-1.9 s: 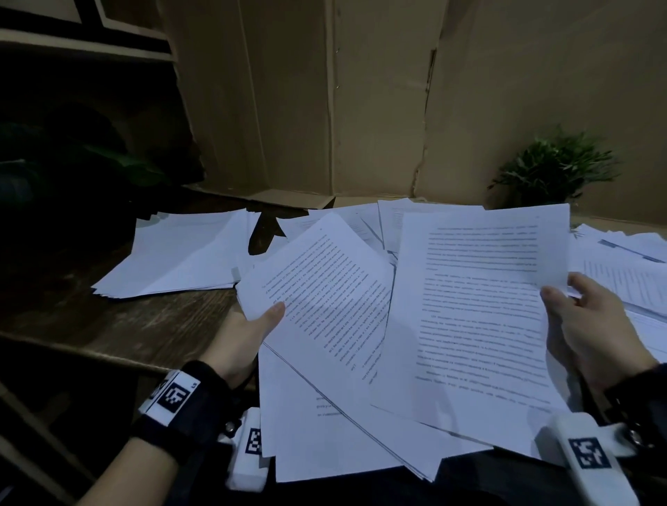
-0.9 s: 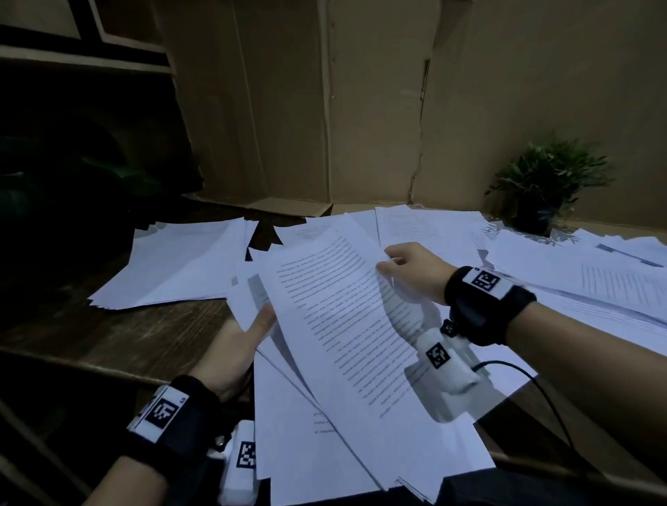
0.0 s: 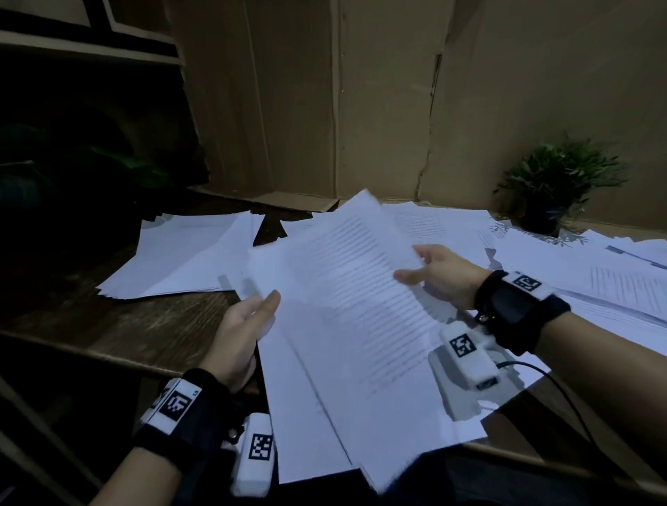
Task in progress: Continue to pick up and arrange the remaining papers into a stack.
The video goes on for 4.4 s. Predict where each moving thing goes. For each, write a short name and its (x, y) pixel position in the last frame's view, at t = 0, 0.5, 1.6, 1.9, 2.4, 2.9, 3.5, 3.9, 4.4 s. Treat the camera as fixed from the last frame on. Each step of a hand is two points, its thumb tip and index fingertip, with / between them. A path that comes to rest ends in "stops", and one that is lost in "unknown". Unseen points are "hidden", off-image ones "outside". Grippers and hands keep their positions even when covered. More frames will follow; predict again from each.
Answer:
stack of printed text and table pages: (354, 334) (360, 327) (407, 156) (375, 152) (375, 170) (364, 189) (363, 287) (362, 298) (357, 296)
left hand: (279, 297)/(295, 300) (305, 317)/(282, 285) (302, 265)/(296, 269) (304, 249)/(314, 238) (293, 248)/(303, 237) (277, 254)/(302, 249) (291, 289)/(308, 279) (284, 251)/(311, 269) (276, 264)/(287, 244)
right hand: (396, 275)/(389, 268) (396, 286)/(391, 282) (423, 176)/(417, 175) (407, 192)/(403, 171) (397, 196)/(386, 182) (413, 172)/(400, 150) (398, 280)/(383, 280) (407, 289)/(386, 271) (406, 281)/(388, 260)

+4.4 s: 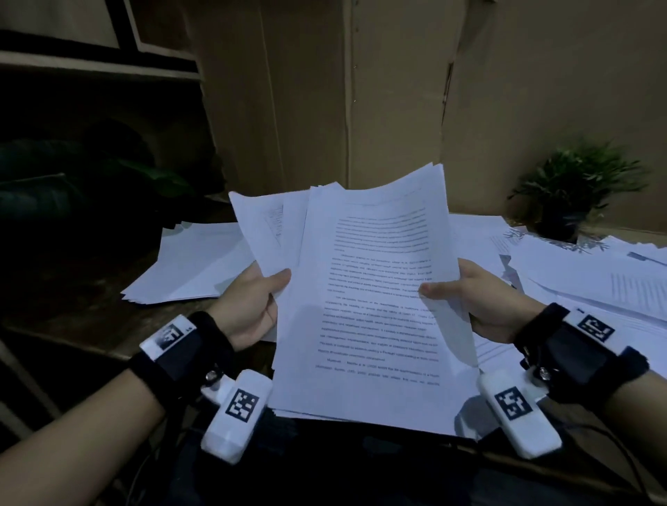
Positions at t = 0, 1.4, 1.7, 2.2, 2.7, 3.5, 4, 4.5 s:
stack of printed text and table pages: (370, 303) (377, 303) (379, 315) (367, 314) (359, 314) (350, 281) (228, 231) (221, 242)
left hand: (291, 271)/(302, 251) (324, 278)/(324, 263) (338, 275)/(351, 249) (315, 263)/(327, 250) (301, 247)/(313, 259) (290, 320)/(296, 287) (199, 257)/(206, 245) (189, 254)/(185, 258)
right hand: (419, 288)/(401, 267) (452, 245)/(412, 253) (415, 297)/(398, 284) (416, 291)/(394, 300) (402, 306)/(383, 294) (410, 280)/(391, 284) (459, 286)/(421, 282) (462, 290)/(427, 297)

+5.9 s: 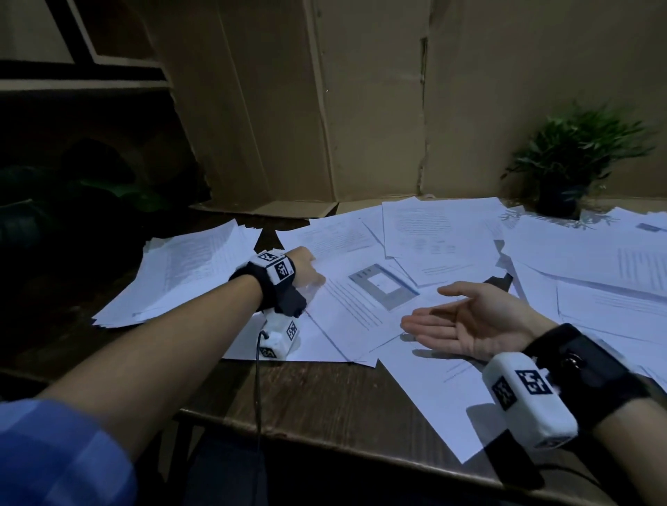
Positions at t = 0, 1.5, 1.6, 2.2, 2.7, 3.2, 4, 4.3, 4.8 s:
bunch of papers with gray screenshot page: (365, 297) (428, 285) (427, 284) (430, 281) (428, 282) (445, 298) (447, 291) stops
sheet with blue-lined screenshot: hidden hidden hidden (260, 275) (243, 237) (387, 275) (451, 274) (448, 273) (445, 274)
sheet with text and boxed figure: hidden hidden hidden hidden hidden hidden hidden (277, 281) (231, 276)
left hand: (326, 276)/(312, 274) (271, 299)/(249, 295) (264, 305)/(248, 296) (234, 279)/(235, 253) (183, 262)/(176, 244) (333, 306)/(332, 290) (283, 289)/(260, 285) (245, 263)/(228, 250) (175, 282)/(184, 287)
right hand: (435, 296)/(412, 317) (468, 308)/(461, 303) (470, 311)/(461, 304) (469, 305)/(456, 299) (469, 305)/(455, 295) (452, 273)/(425, 286) (482, 292)/(485, 294) (481, 291)/(487, 293) (481, 293)/(482, 288)

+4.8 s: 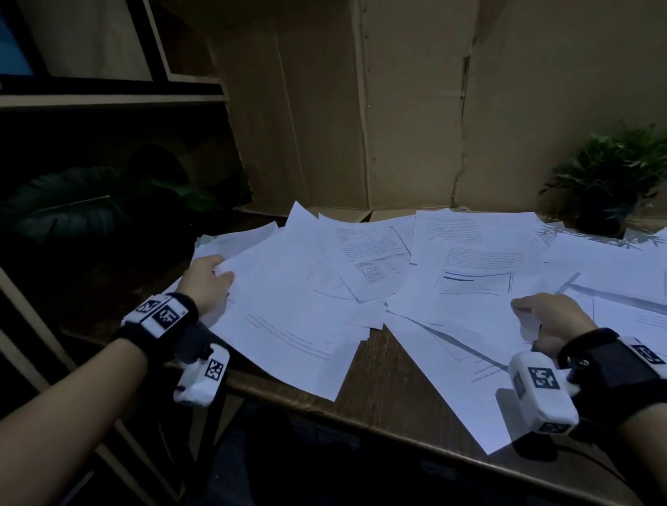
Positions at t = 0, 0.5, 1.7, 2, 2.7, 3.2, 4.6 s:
bunch of papers with gray screenshot page: (476, 299) (476, 298) (447, 302) (464, 296) (459, 299) (461, 298) (472, 308)
sheet with text and boxed figure: (276, 271) (259, 258) (444, 286) (466, 283) (462, 285) (463, 284) hidden
sheets with short contents list: hidden (344, 344) (344, 344) (344, 344) (334, 324) (298, 252) (393, 225)
left hand: (228, 273)/(236, 277) (207, 270)/(222, 270) (381, 305)/(386, 312) (306, 286)/(296, 285) (310, 319)/(294, 320) (250, 248)/(261, 222) (340, 252)/(343, 245)
right hand: (514, 304)/(515, 299) (511, 306)/(529, 304) (475, 303)/(463, 305) (498, 310)/(500, 312) (500, 314)/(500, 306) (500, 312)/(501, 307) (493, 313)/(479, 305)

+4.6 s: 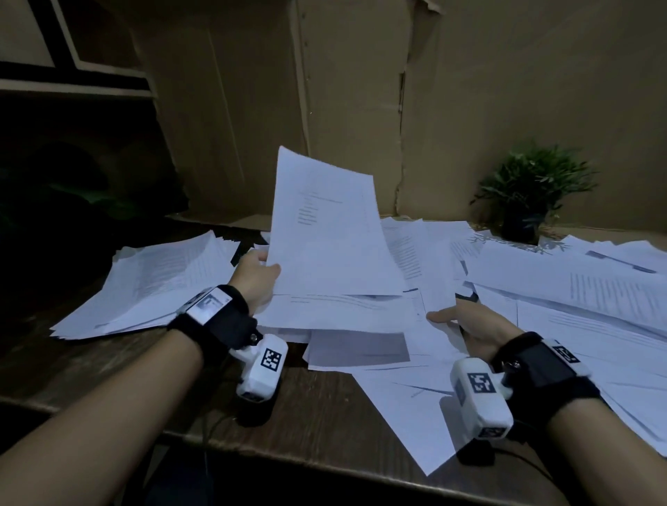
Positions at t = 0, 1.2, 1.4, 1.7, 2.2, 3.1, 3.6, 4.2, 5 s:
bunch of papers with gray screenshot page: (412, 318) (387, 324) (387, 321) (388, 321) (389, 325) (394, 319) (386, 310) (375, 327) (393, 313)
sheets with short contents list: (328, 238) (287, 232) (284, 231) (293, 235) (316, 256) (390, 289) (387, 294) (374, 306) (401, 293)
sheet with one paragraph: hidden hidden hidden hidden hidden (283, 261) (295, 248) (308, 235) (307, 238)
left hand: (279, 265)/(282, 257) (245, 269)/(251, 258) (248, 267)/(255, 260) (252, 266)/(258, 266) (267, 273)/(272, 275) (347, 289)/(343, 312) (331, 278)/(316, 278) (287, 243)/(269, 260) (258, 177)/(274, 174)
right hand: (431, 321)/(419, 315) (422, 318)/(413, 312) (423, 319)/(414, 310) (428, 319)/(415, 310) (432, 319)/(417, 310) (442, 270)/(418, 292) (433, 318)/(440, 310) (432, 324)/(422, 313) (435, 316)/(432, 311)

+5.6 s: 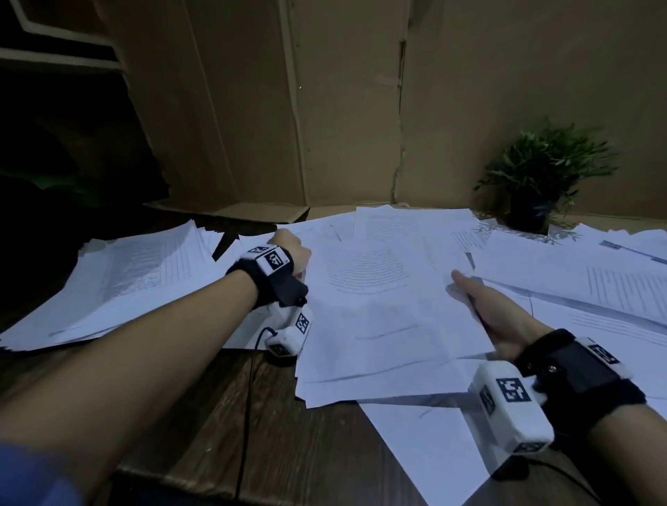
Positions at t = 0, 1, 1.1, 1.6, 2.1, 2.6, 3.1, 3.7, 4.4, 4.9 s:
bunch of papers with gray screenshot page: (386, 313) (436, 265) (435, 266) (432, 266) (448, 262) (387, 268) (383, 276) (382, 264) (390, 244) (412, 199)
sheet with one paragraph: (380, 297) (434, 250) (434, 251) (434, 251) (443, 246) hidden hidden hidden hidden hidden
sheet with paragraph and diagram: (245, 318) (253, 314) (250, 316) (174, 195) (317, 231) (381, 253) (380, 268) (377, 258) (396, 230) (428, 178)
left hand: (307, 251)/(305, 254) (233, 279)/(211, 273) (233, 279)/(218, 278) (120, 184)/(124, 177) (266, 230)/(272, 226) (322, 242)/(325, 245) (323, 235)/(318, 237) (318, 245)/(325, 227) (340, 266)/(349, 253) (342, 253)/(374, 280)
right hand: (444, 272)/(425, 294) (459, 278)/(468, 278) (458, 281)/(466, 278) (461, 274)/(465, 277) (468, 290)/(465, 276) (440, 286)/(422, 275) (445, 259)/(431, 272) (431, 292)/(422, 280) (458, 252)/(440, 255) (452, 254)/(455, 267)

